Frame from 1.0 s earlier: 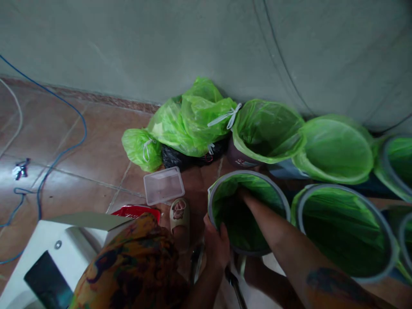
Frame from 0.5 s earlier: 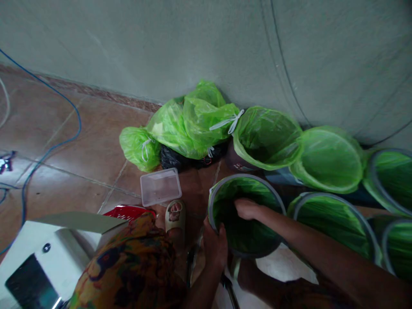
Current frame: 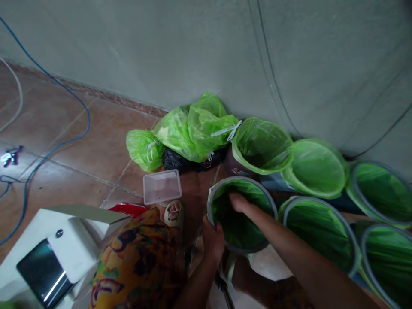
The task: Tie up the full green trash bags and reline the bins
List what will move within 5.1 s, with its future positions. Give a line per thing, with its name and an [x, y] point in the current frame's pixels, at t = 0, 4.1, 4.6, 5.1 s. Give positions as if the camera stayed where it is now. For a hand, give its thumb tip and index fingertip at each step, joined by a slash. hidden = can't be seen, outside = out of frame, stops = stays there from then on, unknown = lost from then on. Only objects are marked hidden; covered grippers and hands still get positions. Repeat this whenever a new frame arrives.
right hand: [229, 200]/[225, 199] [251, 234]/[251, 237] unknown

